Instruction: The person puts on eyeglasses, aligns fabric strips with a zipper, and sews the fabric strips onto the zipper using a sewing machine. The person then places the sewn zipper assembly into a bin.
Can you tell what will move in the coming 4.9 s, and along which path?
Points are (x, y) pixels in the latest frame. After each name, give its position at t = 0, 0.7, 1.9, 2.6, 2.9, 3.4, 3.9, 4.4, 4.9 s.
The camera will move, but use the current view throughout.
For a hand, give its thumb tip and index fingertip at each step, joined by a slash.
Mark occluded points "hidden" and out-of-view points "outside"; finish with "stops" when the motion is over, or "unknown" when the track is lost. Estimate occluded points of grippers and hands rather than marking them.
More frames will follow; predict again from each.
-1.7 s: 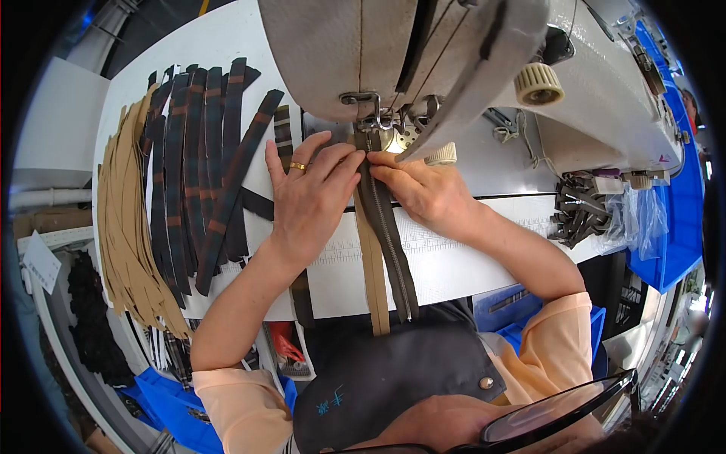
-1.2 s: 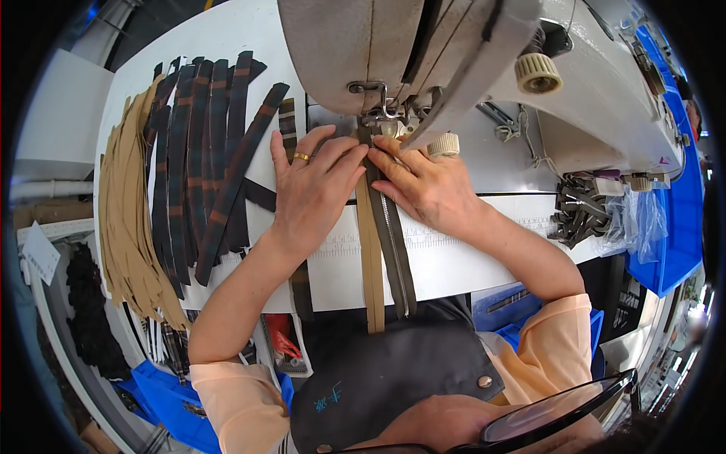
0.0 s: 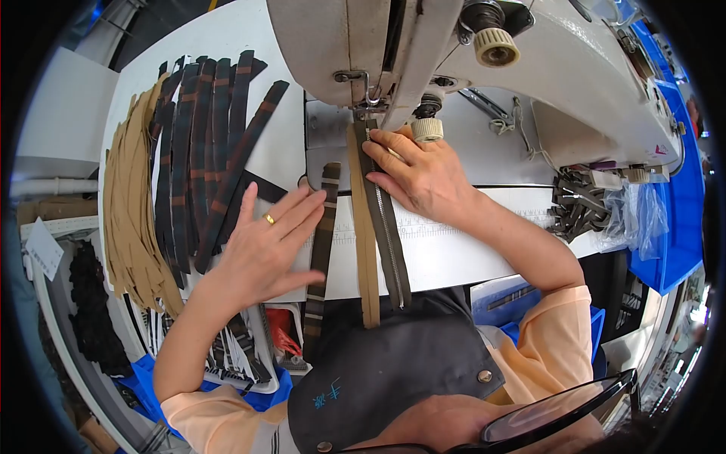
olive plaid fabric strip: (322, 250) (334, 235) (356, 222) (356, 219) (359, 223) (356, 225) (356, 226) (364, 228) (363, 222)
left hand: (307, 274)/(328, 209) (342, 184)/(349, 150) (341, 166)/(359, 141) (342, 166)/(360, 141) (348, 166)/(365, 142) (347, 164)/(362, 138) (359, 161)/(364, 139) (352, 171)/(361, 145) (362, 167)/(363, 137)
right hand: (374, 179)/(372, 147) (374, 178)/(369, 145) (376, 182)/(376, 150) (380, 172)/(380, 151) (379, 171)/(382, 145) (377, 166)/(383, 142) (383, 135)/(378, 117) (383, 163)/(382, 141) (387, 152)/(387, 136)

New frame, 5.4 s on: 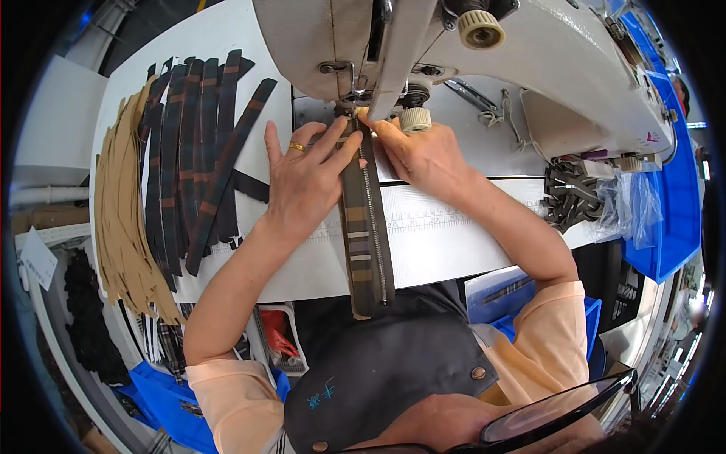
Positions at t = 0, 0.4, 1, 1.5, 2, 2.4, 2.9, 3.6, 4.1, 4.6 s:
olive zipper with metal teeth: (373, 209) (377, 209) (375, 202) (368, 215) (369, 212) (371, 212) (367, 212) (370, 206) (368, 200) (365, 183)
olive plaid fabric strip: (356, 216) (359, 213) (339, 212) (339, 219) (355, 230) (355, 222) (353, 220) (355, 215) (354, 208) (350, 188)
tan fabric strip: hidden (350, 263) (358, 234) (353, 238) hidden hidden hidden hidden hidden hidden
left hand: (356, 164)/(357, 136) (355, 164)/(357, 142) (353, 290)/(364, 277) (348, 290)/(360, 279) (346, 295)/(361, 284) (346, 291)/(367, 279) (338, 289)/(360, 282) (360, 168)/(368, 137) (344, 174)/(337, 141) (338, 167)/(337, 141)
right hand: (384, 145)/(380, 136) (386, 150)/(378, 127) (398, 305)/(389, 299) (384, 315)/(377, 310) (385, 317)/(380, 308) (388, 317)/(383, 309) (389, 305)/(373, 285) (388, 304)/(376, 284) (387, 299)/(375, 283) (383, 281)/(371, 261)

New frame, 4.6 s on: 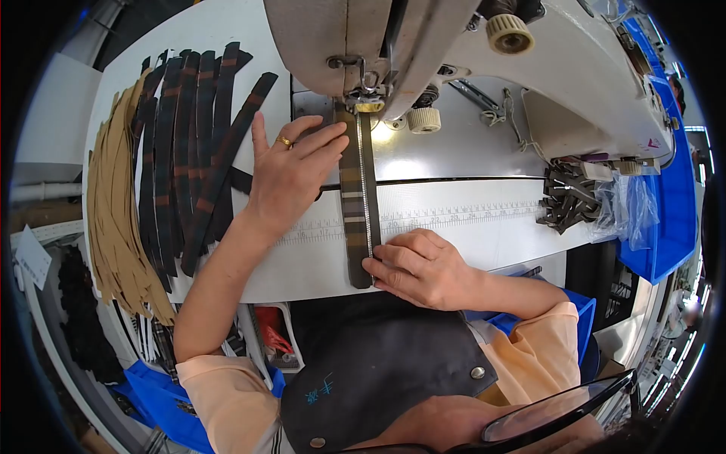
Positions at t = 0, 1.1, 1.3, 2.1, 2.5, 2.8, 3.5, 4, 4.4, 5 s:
olive zipper with metal teeth: (366, 182) (360, 127) (357, 125) (363, 120) (354, 121) (357, 119) (353, 115) hidden hidden hidden
olive plaid fabric strip: (352, 187) (349, 137) (350, 130) (352, 121) hidden hidden hidden hidden hidden hidden
left hand: (338, 165)/(339, 138) (341, 160)/(344, 127) (342, 160)/(345, 124) (335, 149)/(342, 126) (336, 149)/(343, 129) (335, 147)/(344, 130) (338, 146)/(342, 125) (336, 144)/(340, 119) (335, 140)/(340, 112) (304, 26)/(299, 20)
right hand: (384, 281)/(373, 261) (371, 181)/(359, 157) (370, 164)/(362, 140) (393, 109)/(387, 112) (359, 121)/(358, 111) (392, 131)/(371, 116) (377, 139)/(369, 129) (379, 135)/(377, 125) (382, 133)/(367, 113) (385, 129)/(378, 122)

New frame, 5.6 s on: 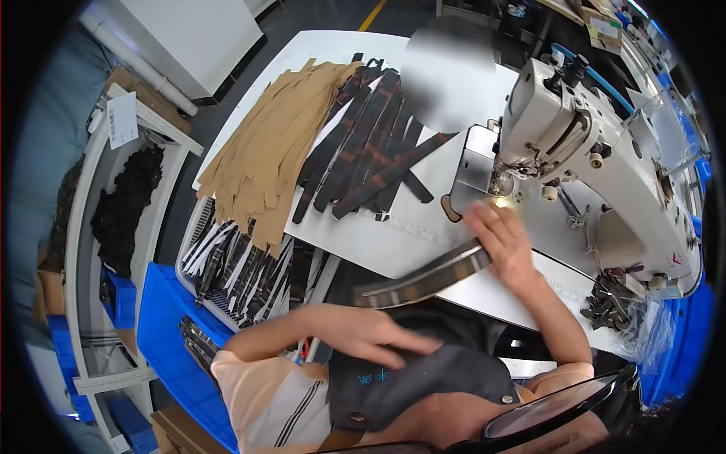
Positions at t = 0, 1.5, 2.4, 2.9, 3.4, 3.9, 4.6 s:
olive zipper with metal teeth: (427, 280) (493, 264) (483, 248) stops
olive plaid fabric strip: (431, 288) (503, 272) (496, 252) (495, 251) (493, 252) stops
tan fabric strip: hidden (468, 255) (471, 267) (473, 260) (471, 262) (473, 255) (467, 274)
left hand: (399, 367)/(434, 350) (471, 243)/(485, 205) (475, 203)/(487, 190) (479, 203)/(491, 190) (477, 208)/(490, 193) (476, 202)/(489, 192) (479, 189)/(487, 180)
right hand: (487, 244)/(470, 214) (523, 230)/(521, 216) (511, 221)/(507, 207) (506, 220)/(504, 205) (503, 219)/(504, 208) (496, 222)/(501, 202) (492, 221)/(496, 202)

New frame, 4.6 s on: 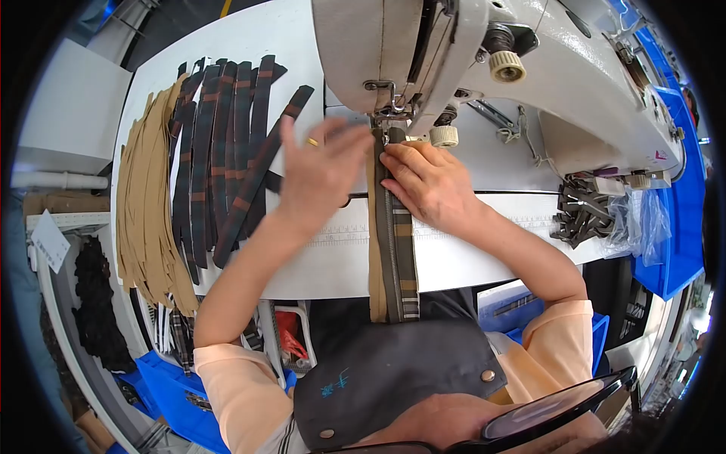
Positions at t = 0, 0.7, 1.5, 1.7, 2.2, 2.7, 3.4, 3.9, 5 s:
olive zipper with metal teeth: (387, 222) (388, 237) (390, 229) (389, 227) stops
tan fabric strip: (373, 236) (373, 236) (373, 236) (373, 236) (373, 236) hidden hidden (371, 291) hidden
dark green and red plaid fabric strip: (255, 173) (342, 261) (365, 232) (363, 232) (358, 231) (370, 229) (373, 228) stops
left hand: (355, 154)/(362, 138) (325, 293)/(334, 239) (362, 169)/(378, 146) (361, 168)/(377, 149) (359, 160)/(379, 142) (371, 172)/(384, 150) (368, 172)/(381, 148) (365, 167)/(379, 142) (361, 169)/(379, 143)
right hand: (391, 183)/(386, 159) (388, 183)/(388, 160) (390, 185)/(391, 159) (392, 187)/(394, 162) (392, 187)/(394, 162) (395, 179)/(399, 157) (397, 171)/(403, 154) (395, 169)/(402, 150) (396, 169)/(399, 147)

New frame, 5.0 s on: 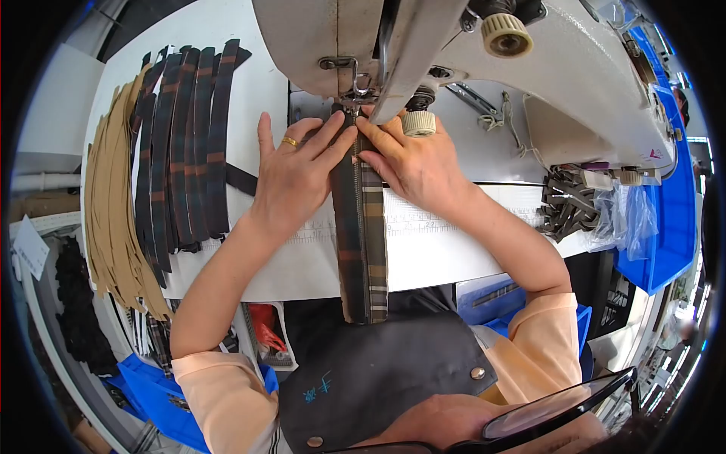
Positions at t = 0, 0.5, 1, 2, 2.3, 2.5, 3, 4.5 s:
dark green and red plaid fabric strip: (347, 220) (351, 216) (350, 214) (327, 217) (326, 221) (330, 221) (345, 218) (346, 211)
left hand: (328, 159)/(348, 130) (336, 158)/(352, 128) (338, 156)/(353, 131) (335, 293)/(349, 285) (335, 296)/(345, 286) (323, 305)/(332, 288) (345, 300)/(352, 292) (336, 268)/(349, 257)
right hand: (367, 159)/(370, 134) (373, 152)/(376, 130) (385, 137)/(359, 106) (381, 312)/(369, 299) (379, 313)/(370, 305) (378, 313)/(367, 307) (376, 315)/(371, 305) (374, 319)/(365, 297)

